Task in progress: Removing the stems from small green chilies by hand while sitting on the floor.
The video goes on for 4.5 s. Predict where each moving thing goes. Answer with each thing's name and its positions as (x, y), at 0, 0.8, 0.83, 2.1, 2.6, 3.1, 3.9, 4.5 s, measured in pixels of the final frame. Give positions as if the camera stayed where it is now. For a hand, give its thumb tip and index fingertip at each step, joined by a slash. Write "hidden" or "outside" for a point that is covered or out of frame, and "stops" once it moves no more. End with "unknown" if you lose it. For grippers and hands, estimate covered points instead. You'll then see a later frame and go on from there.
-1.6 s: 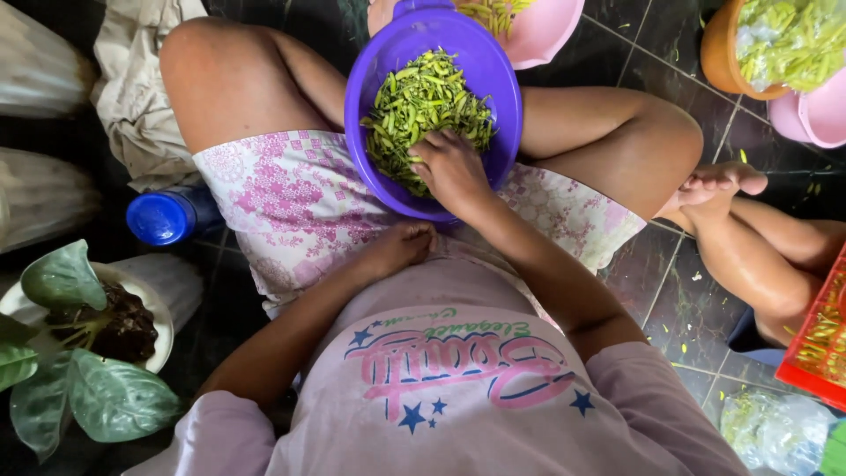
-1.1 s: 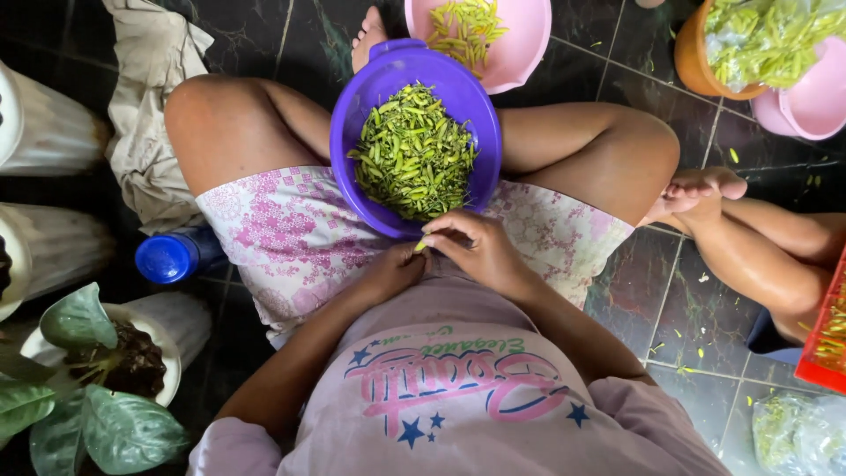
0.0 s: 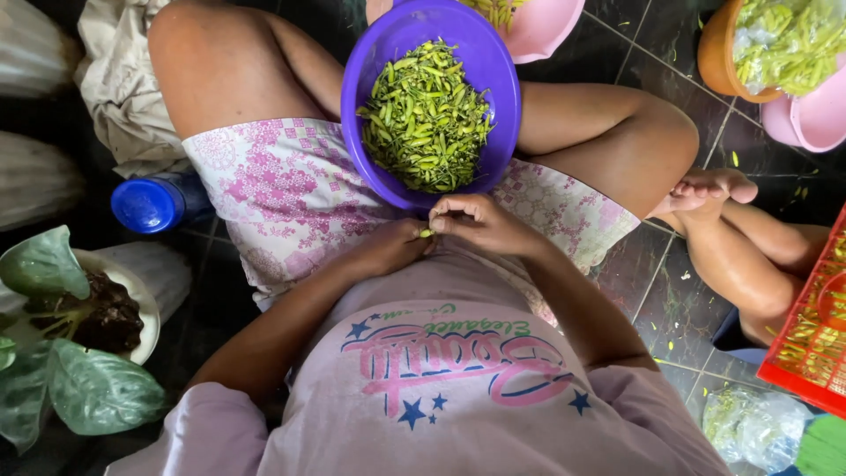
small handful of green chilies: (426, 234) (415, 221) stops
left hand: (428, 243)/(426, 257) (424, 232)/(426, 247) (425, 232)/(427, 247) (419, 233)/(421, 246) (415, 235)/(421, 238) (415, 220)/(411, 240) (419, 230)/(416, 243) (425, 232)/(421, 246)
right hand: (431, 223)/(427, 225) (422, 140)/(419, 135) (419, 139)/(416, 135) (431, 221)/(427, 210) (430, 233)/(421, 224) (441, 226)/(439, 223) (624, 134)/(607, 128) (547, 144)/(539, 109)

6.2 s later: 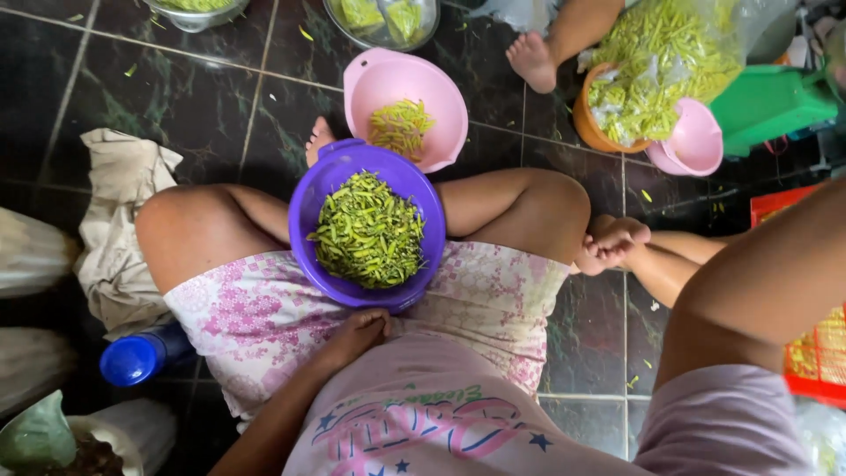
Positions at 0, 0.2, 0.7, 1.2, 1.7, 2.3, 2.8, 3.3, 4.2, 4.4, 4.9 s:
left hand: (382, 325)/(389, 336) (382, 326)/(389, 339) (380, 326)/(387, 338) (384, 325)/(392, 337) (381, 326)/(389, 338) (381, 329)/(390, 341) (371, 327)/(380, 340) (370, 329)/(377, 343) (376, 337)/(384, 343) stops
right hand: outside (477, 185)/(455, 165) (367, 259)/(362, 238) (392, 288)/(379, 259) (394, 251)/(386, 229) (417, 247)/(419, 212) (444, 260)/(461, 216) (403, 244)/(402, 229) (380, 324)/(389, 313) (381, 328)/(389, 321) (382, 331)/(388, 332)

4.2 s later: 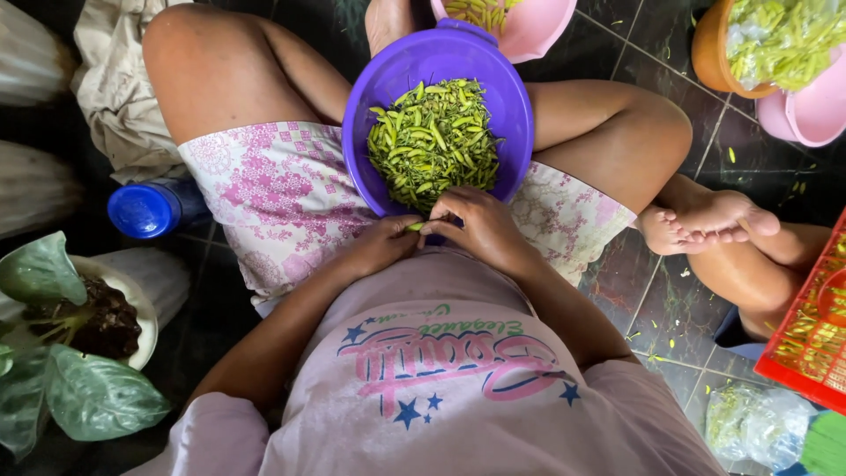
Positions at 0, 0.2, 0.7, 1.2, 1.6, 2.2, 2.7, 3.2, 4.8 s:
small handful of green chilies: (415, 226) (417, 232) (422, 237) (420, 233) (417, 232) (419, 231) (418, 222) (421, 217) (397, 193)
left hand: (415, 239)/(422, 248) (415, 243)/(430, 240) (417, 246)/(424, 254) (413, 243)/(415, 256) (412, 243)/(416, 254) (416, 243)/(428, 243) (411, 239)/(422, 236) (422, 227)/(426, 236) (374, 229)/(377, 236)
right hand: (427, 228)/(438, 219) (427, 233)/(436, 228) (429, 238)/(434, 239) (451, 195)/(446, 185) (440, 155)/(438, 143) (437, 239)/(437, 236) (440, 215)/(438, 221) (465, 213)/(460, 204) (613, 197)/(620, 200)

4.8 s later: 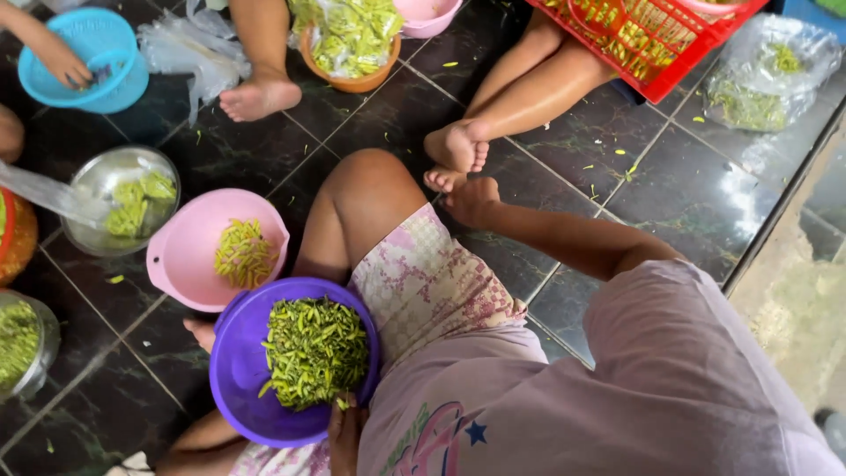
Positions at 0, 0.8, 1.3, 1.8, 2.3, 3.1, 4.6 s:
small handful of green chilies: (342, 403) (346, 401) (356, 393) (343, 412) (348, 410) (356, 404) hidden
left hand: (359, 442)/(367, 442) (356, 405)/(364, 405) (364, 398)/(363, 382) (358, 407)/(356, 394) (363, 411)/(363, 391) (365, 413)/(364, 393) (367, 411)/(371, 401)
right hand: (447, 203)/(454, 195) (470, 208)/(447, 195) (355, 364)/(357, 361) (348, 411)/(349, 404) (353, 410)/(357, 411) (326, 413)/(306, 403) (336, 341)/(303, 340)

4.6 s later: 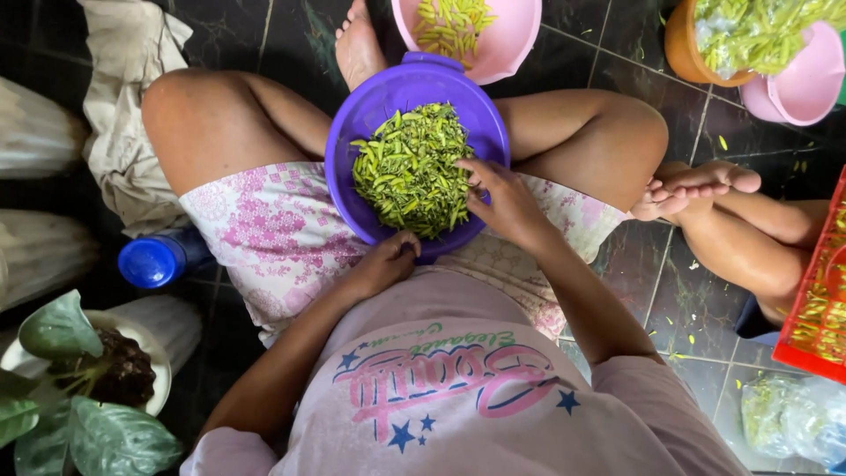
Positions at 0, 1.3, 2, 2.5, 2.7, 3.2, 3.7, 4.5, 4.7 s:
right hand: (473, 194)/(458, 163) (410, 155)/(403, 142) (447, 176)/(427, 169) (422, 180)/(415, 167) (436, 194)/(431, 177) (408, 240)/(399, 231) (416, 237)/(412, 233) (417, 237)/(426, 235) (417, 236)/(427, 236)

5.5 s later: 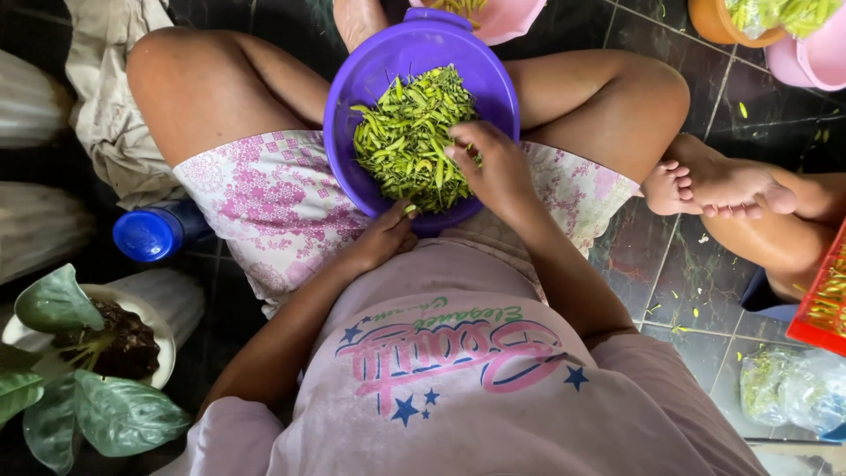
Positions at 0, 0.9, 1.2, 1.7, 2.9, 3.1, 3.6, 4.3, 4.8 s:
small handful of green chilies: (410, 209) (409, 216) (411, 221) (414, 218) (410, 220) (410, 222) (409, 219) (405, 224) (409, 230)
left hand: (412, 218)/(419, 220) (418, 227)/(423, 219) (422, 239)/(426, 216) (414, 230)/(424, 217) (413, 224)/(424, 222) (414, 226)/(422, 224) (415, 229)/(424, 222) (414, 238)/(422, 237) (416, 243)/(429, 235)
right hand: (454, 150)/(453, 129) (416, 208)/(416, 208) (413, 213)/(411, 212) (417, 220)/(423, 211) (440, 172)/(440, 157) (443, 188)/(438, 178) (428, 213)/(416, 207) (417, 218)/(411, 211) (422, 221)/(420, 223)

